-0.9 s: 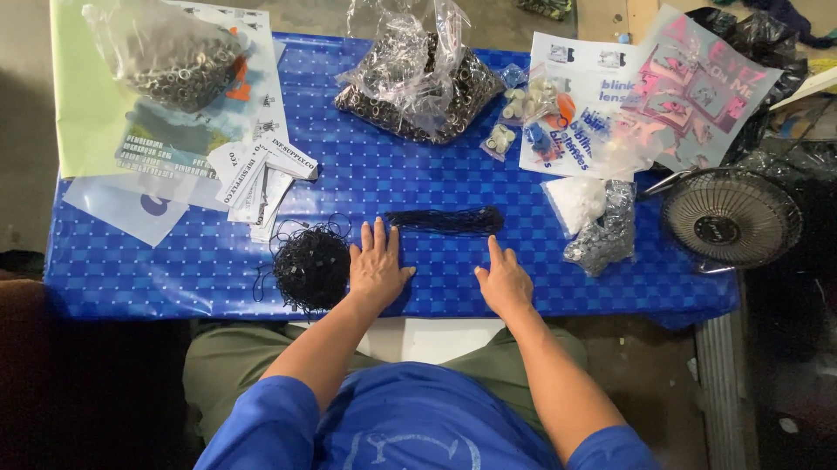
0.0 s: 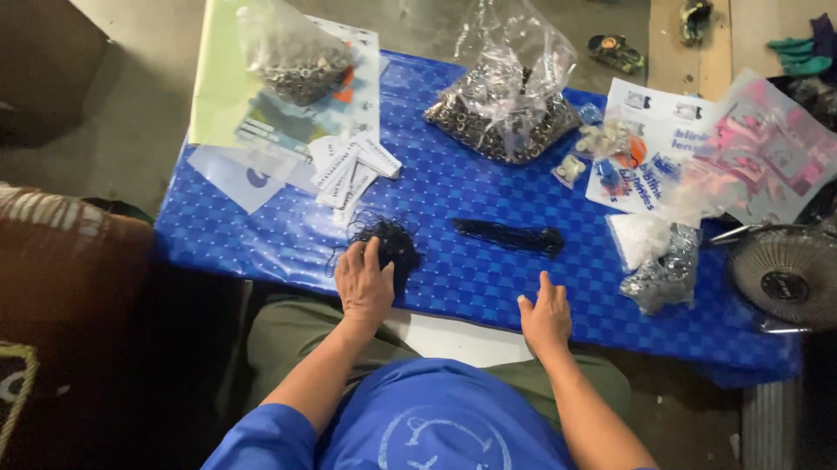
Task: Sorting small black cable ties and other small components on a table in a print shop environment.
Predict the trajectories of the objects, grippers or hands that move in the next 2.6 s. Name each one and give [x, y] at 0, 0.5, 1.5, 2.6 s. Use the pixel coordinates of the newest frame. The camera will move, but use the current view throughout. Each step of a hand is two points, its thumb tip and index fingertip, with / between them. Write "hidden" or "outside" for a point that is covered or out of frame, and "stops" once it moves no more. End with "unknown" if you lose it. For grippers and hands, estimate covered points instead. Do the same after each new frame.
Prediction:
single thin black cable tie: hidden hidden [406, 240] [495, 281]
left hand: [390, 267]/[375, 239] [380, 241]/[381, 231] [371, 259]/[363, 233] [446, 279]/[441, 280]
right hand: [524, 297]/[545, 276] [456, 280]/[454, 261] [410, 230]/[409, 238] [541, 285]/[542, 285]

